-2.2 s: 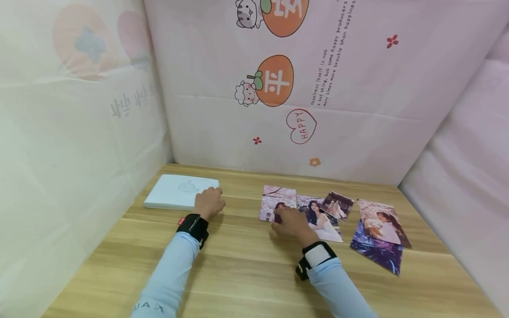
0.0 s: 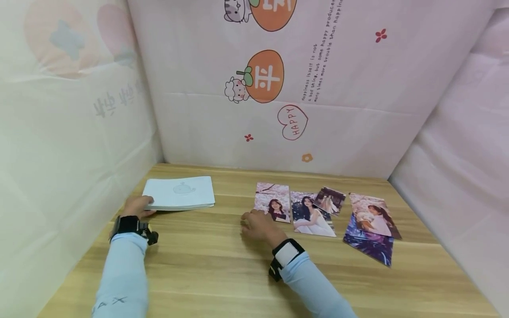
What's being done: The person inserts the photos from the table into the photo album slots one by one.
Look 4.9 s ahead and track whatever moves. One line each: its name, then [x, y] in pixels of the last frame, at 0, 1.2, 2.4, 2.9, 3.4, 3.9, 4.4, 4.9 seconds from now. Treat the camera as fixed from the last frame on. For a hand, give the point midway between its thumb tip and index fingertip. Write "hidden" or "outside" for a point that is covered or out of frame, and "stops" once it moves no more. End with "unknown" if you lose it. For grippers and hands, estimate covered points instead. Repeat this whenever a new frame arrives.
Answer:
light blue photo album: [180, 193] [205, 181] [259, 230] [265, 244] stops
left hand: [154, 200] [176, 186] [227, 230] [236, 247] [234, 253] [233, 252] [235, 247] [247, 267]
right hand: [247, 224] [282, 212] [315, 215] [312, 225] [312, 225] [314, 231] [312, 236] [312, 244]

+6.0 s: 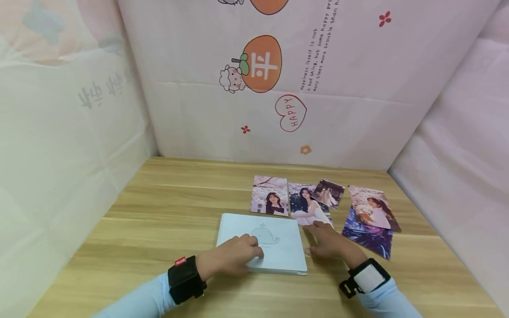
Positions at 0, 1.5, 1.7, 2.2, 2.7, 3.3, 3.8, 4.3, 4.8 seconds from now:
light blue photo album: [262, 243] [262, 240] [262, 241] [256, 240] [248, 238] [235, 235] [228, 235] [225, 236] [224, 237]
left hand: [259, 264] [267, 222] [269, 223] [244, 209] [207, 199] [167, 196] [153, 213] [158, 227] [162, 238]

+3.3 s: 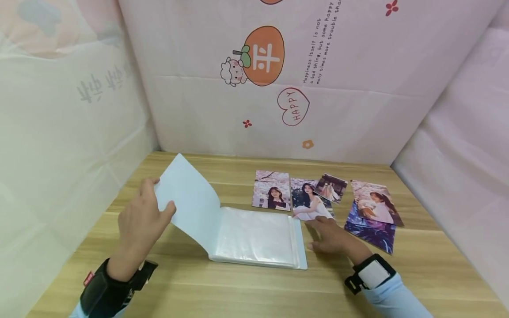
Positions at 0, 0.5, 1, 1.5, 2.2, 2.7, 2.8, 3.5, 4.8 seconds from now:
light blue photo album: [237, 231] [230, 231] [227, 231] [225, 233] stops
left hand: [168, 192] [154, 209] [160, 223] [164, 234] [183, 240] [185, 241] [185, 241] [188, 243] [189, 242]
right hand: [312, 233] [313, 233] [316, 233] [318, 233] [318, 234] [332, 220] [334, 220] [331, 220] [337, 210]

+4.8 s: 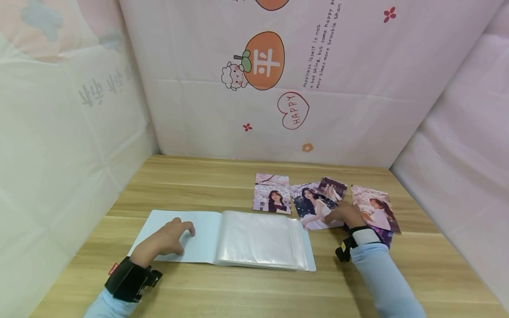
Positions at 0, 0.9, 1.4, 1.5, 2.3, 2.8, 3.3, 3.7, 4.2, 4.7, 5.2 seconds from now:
photo of woman in white dress: [316, 206] [319, 201] [321, 197] [322, 196] [308, 194] [286, 201] [264, 215] [250, 229] [249, 235] [244, 230] [238, 227]
small dark photo: [332, 190] [340, 187] [344, 195] stops
left hand: [191, 245] [194, 243] [203, 242] [203, 243] [214, 236] [220, 225] [222, 219] [222, 216] [219, 220] [215, 217] [209, 217]
right hand: [337, 213] [343, 212] [346, 208] [348, 207] [334, 206] [314, 209] [297, 218] [285, 223] [282, 226] [294, 218] [294, 235]

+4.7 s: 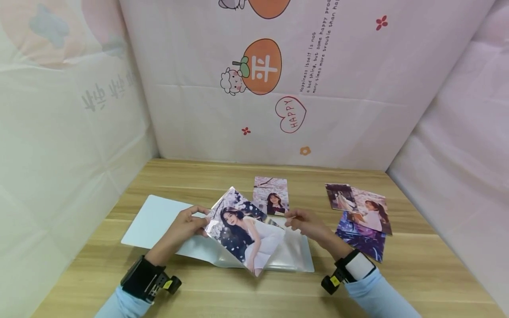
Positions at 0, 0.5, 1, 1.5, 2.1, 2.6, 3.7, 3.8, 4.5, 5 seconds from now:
photo of woman in white dress: [243, 231] [237, 228] [234, 227] [208, 221] [188, 221] [186, 219] [193, 228] [193, 228] [200, 229] [207, 231]
left hand: [214, 219] [208, 218] [204, 218] [176, 215] [157, 215] [156, 214] [161, 226] [161, 225] [168, 226] [176, 232]
right hand: [292, 219] [292, 236] stops

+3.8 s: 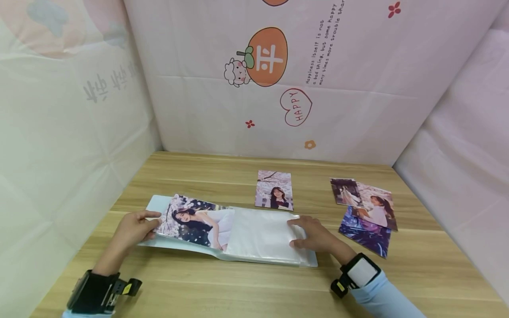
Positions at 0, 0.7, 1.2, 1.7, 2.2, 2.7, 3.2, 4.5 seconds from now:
photo of woman in white dress: [196, 223] [203, 223] [211, 226] [220, 228] [227, 230] [238, 232] [244, 232] [255, 233]
left hand: [165, 219] [172, 220] [180, 227] [188, 228] [197, 232] [207, 234] [212, 233] [223, 234]

